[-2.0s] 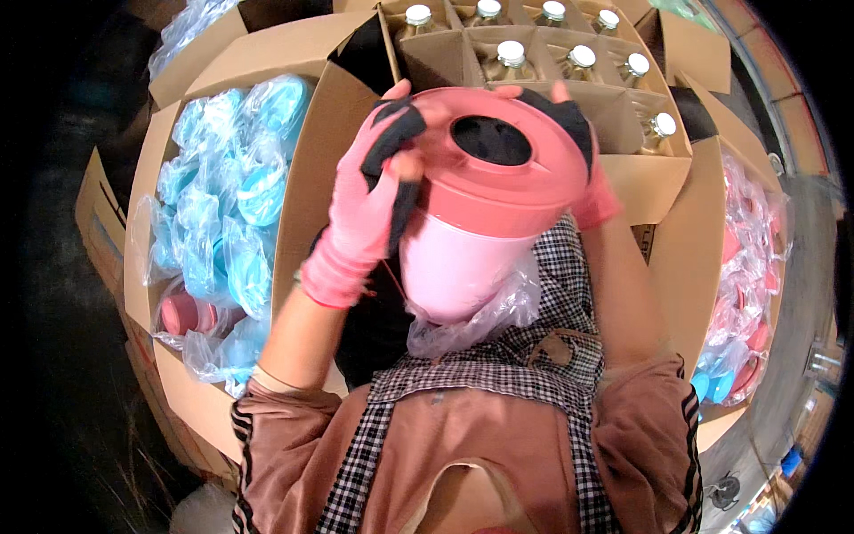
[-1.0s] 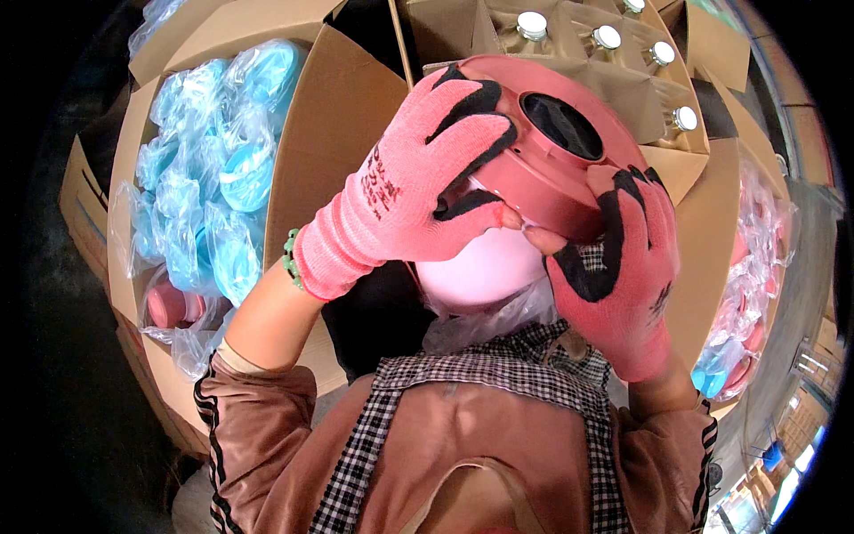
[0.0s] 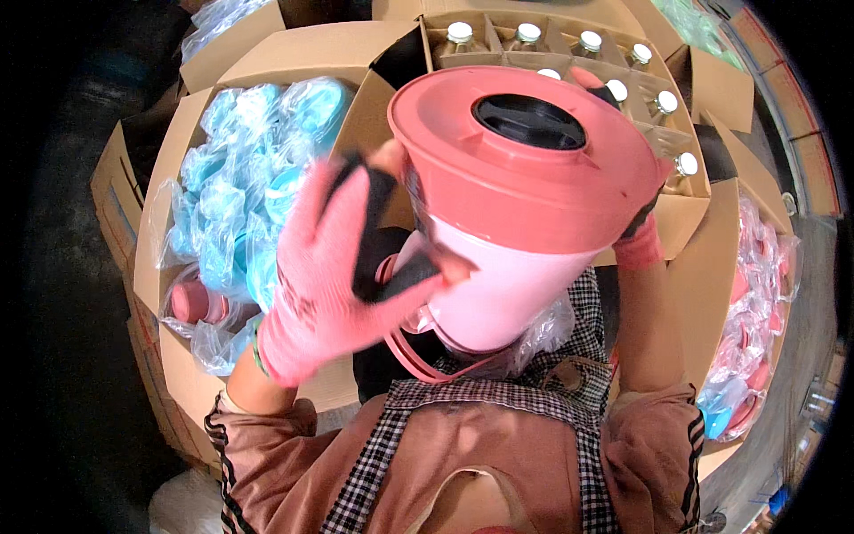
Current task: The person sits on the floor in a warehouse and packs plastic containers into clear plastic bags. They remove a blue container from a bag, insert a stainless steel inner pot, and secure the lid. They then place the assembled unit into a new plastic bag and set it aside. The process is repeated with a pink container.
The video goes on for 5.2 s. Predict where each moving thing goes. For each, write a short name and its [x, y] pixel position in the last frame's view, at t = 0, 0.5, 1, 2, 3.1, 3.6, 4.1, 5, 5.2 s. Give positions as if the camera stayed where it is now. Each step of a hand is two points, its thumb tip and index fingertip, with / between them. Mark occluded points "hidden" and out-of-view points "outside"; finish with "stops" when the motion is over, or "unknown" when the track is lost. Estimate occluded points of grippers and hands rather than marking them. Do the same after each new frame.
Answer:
pink thermos flask: [510, 220] [509, 217] [530, 214] [523, 252] [492, 253] [484, 277] [511, 269] [490, 268] [503, 263]
clear plastic bag: [540, 334] [540, 334] [540, 334] [540, 334] [540, 334] [540, 334] [540, 334] [533, 336] [472, 359]
left hand: [438, 276]/[389, 139] [481, 249]/[464, 150] [499, 360]/[525, 172] [460, 320]/[408, 203] [466, 114]/[497, 99] [492, 211]/[471, 130] [523, 213]/[480, 128] [501, 381]/[502, 362] [417, 357]/[423, 346]
right hand: [674, 161]/[582, 79] [550, 262]/[614, 177] [584, 252]/[615, 150] [604, 252]/[617, 100] [602, 212]/[604, 173] [605, 216]/[582, 191] [569, 161]/[589, 149] [547, 264]/[548, 158] [542, 259]/[548, 171]

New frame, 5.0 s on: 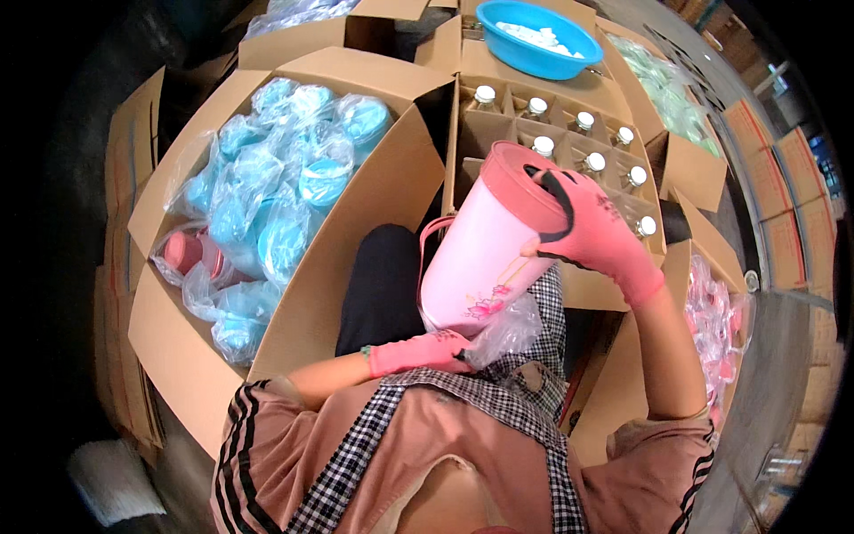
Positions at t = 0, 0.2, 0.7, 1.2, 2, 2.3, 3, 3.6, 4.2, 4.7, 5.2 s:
pink thermos flask: [491, 243] [500, 239] [480, 250] [474, 222] stops
clear plastic bag: [504, 334] [458, 327] [199, 104] [384, 106] outside outside outside [547, 2] [491, 30] [489, 35] [467, 41]
left hand: [471, 374]/[472, 362] [407, 328]/[413, 321] [141, 157]/[145, 130] [389, 262]/[400, 240] [327, 52]/[339, 35] [441, 51]/[435, 23] outside [524, 75]/[503, 18] [499, 51]/[495, 36] [385, 10]/[417, 5] [408, 47]/[358, 12]
right hand: [529, 250]/[539, 180] [526, 247]/[538, 188] [499, 277]/[503, 207] [498, 136]/[465, 135] [597, 73]/[590, 57] [519, 136]/[524, 90] [494, 106]/[512, 38] [578, 41]/[534, 21] [517, 93]/[518, 76] [540, 121]/[551, 98] [557, 112]/[543, 98]

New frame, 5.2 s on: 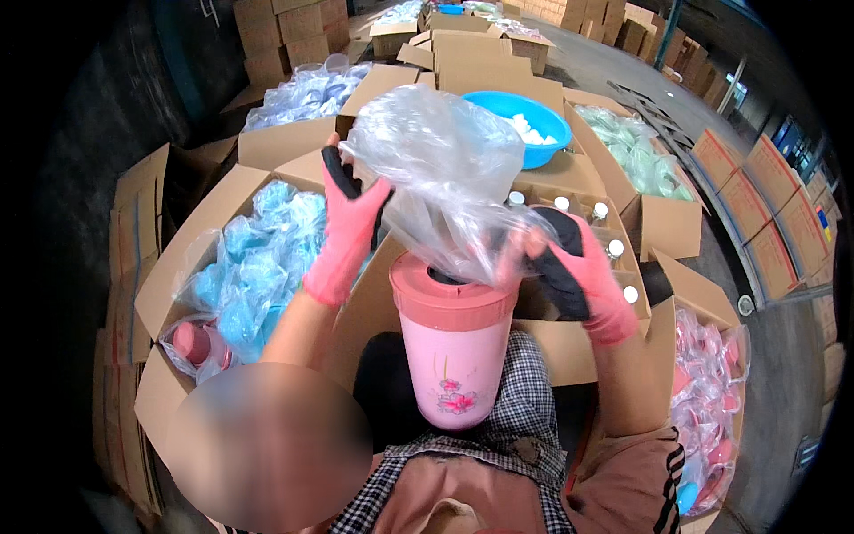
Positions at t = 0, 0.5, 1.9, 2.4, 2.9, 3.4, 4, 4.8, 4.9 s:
pink thermos flask: [454, 340] [454, 340] [469, 323] [393, 287] [389, 324] [436, 250] [213, 236] [233, 375] [223, 378]
clear plastic bag: [440, 174] [464, 215] [473, 242] [412, 230] [407, 280] [413, 256] [219, 260] [251, 395] [244, 386]
left hand: [391, 179]/[346, 138] [372, 244]/[371, 241] [472, 401]/[416, 331] [361, 279]/[374, 263] [385, 410]/[372, 352] [242, 372]/[220, 363] [236, 357]/[228, 349] [182, 342]/[186, 339] [183, 342]/[187, 340]
right hand: [515, 246]/[506, 226] [543, 279]/[538, 269] [470, 315]/[467, 308] [463, 297]/[457, 286] [484, 394]/[485, 348] [570, 279]/[560, 249] [354, 229]/[328, 227] [259, 368]/[265, 356] [253, 366]/[264, 354]

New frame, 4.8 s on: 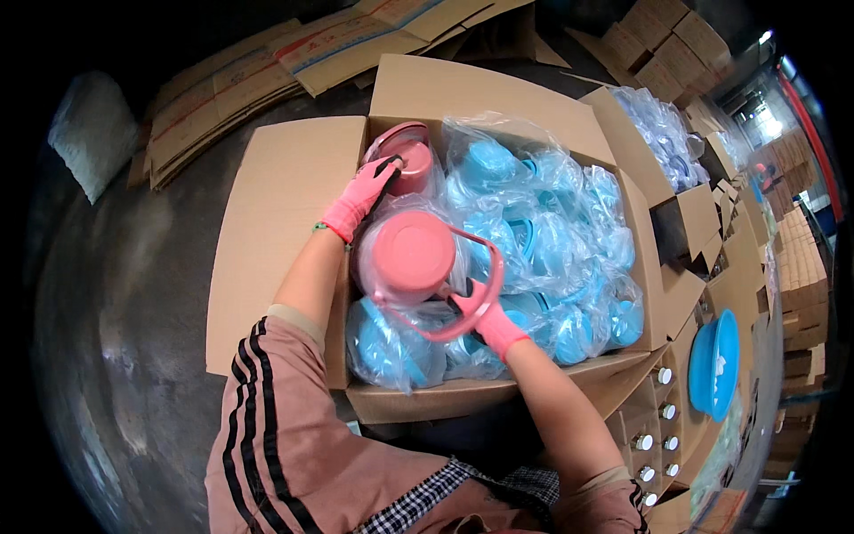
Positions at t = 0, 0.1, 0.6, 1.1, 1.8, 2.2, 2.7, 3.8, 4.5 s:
pink thermos flask: [411, 264] [396, 252] stops
light blue thermos body: [391, 347] [391, 347] [416, 329] outside [591, 529] [512, 433] [534, 478] [608, 514] [567, 482]
clear plastic bag: [396, 347] [396, 347] [422, 327] hidden [651, 509] [525, 406] [537, 522] [577, 517] [586, 415]
left hand: [393, 160]/[392, 157] [396, 164]/[395, 161] [407, 338]/[418, 308] unknown
right hand: [442, 292]/[451, 282] [448, 294]/[457, 284] [571, 433]/[571, 415] [594, 468]/[644, 421] [577, 473]/[578, 459] [555, 466]/[555, 455] [567, 510]/[566, 489] outside outside

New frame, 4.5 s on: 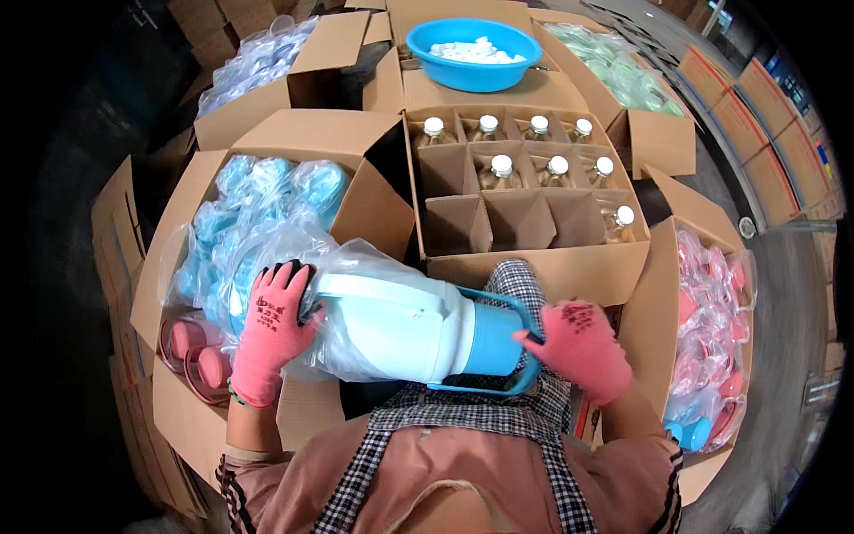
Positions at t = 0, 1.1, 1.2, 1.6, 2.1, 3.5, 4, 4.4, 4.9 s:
light blue thermos body: [400, 327] [451, 302] [454, 308] [449, 308] [447, 303] [464, 294] stops
round blue lid with black center: hidden [451, 231] [460, 237] [455, 236] [452, 233] [406, 146] [396, 181] [409, 180] [349, 163]
clear plastic bag: [314, 294] [368, 311] [402, 334] stops
shiny silver thermos liner: [617, 226] [617, 226] [617, 226] [617, 226] [617, 226] [617, 226] [609, 231] [607, 227] [671, 165]
left hand: [315, 310]/[307, 266] [396, 407]/[408, 360] [370, 388]/[379, 330] [402, 211]/[406, 199] [407, 239]/[402, 205] [395, 212]/[367, 184] [370, 206]/[382, 195] [379, 203]/[390, 191] [316, 185]/[341, 160]
right hand: [508, 345]/[535, 320] [450, 384]/[461, 362] [444, 386]/[452, 369] [504, 236]/[507, 212] [519, 213]/[518, 205] [520, 197]/[483, 223] [601, 219]/[621, 210] [604, 223]/[618, 213] [742, 159]/[747, 165]

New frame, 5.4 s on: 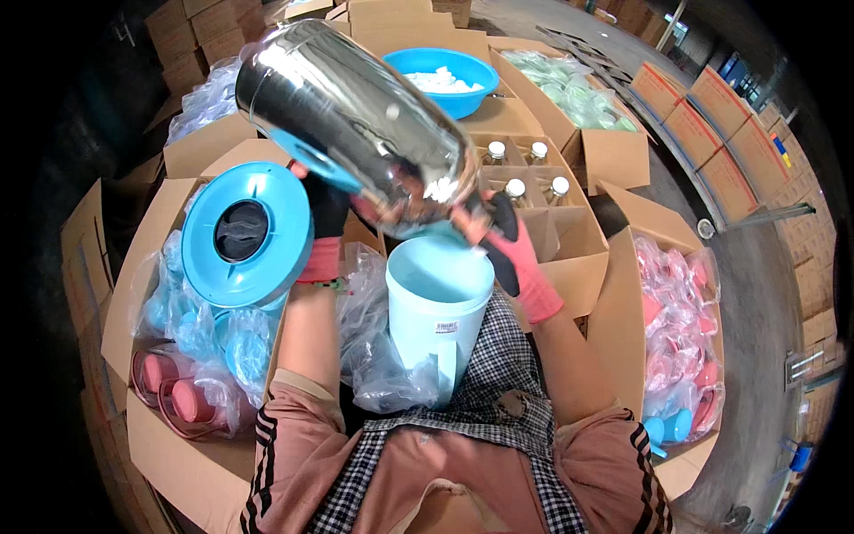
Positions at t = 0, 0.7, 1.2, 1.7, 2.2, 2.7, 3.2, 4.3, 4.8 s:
light blue thermos body: [438, 318] [438, 318] [433, 327] [432, 325] [432, 325] [437, 336] [436, 334] [433, 329] [430, 327]
round blue lid with black center: [247, 234] [326, 280] [334, 288] [429, 235] [423, 261] [432, 273] [429, 272] [425, 263] [421, 263]
shiny silver thermos liner: [360, 127] [436, 222] [430, 276] [431, 282] hidden hidden hidden hidden hidden
left hand: [276, 168]/[306, 147] [339, 249]/[375, 244] [342, 256]/[376, 255] [370, 235]/[377, 196] [381, 268]/[380, 236] [402, 336]/[402, 283] [416, 340]/[413, 285] [388, 246]/[386, 243] [391, 249]/[379, 241]
right hand: [470, 226]/[484, 191] [468, 252]/[492, 196] [452, 299]/[442, 264] [486, 195]/[456, 195] [466, 238]/[449, 227] [469, 328]/[466, 276] [458, 332]/[453, 286] [476, 241]/[459, 233] [474, 233]/[446, 226]

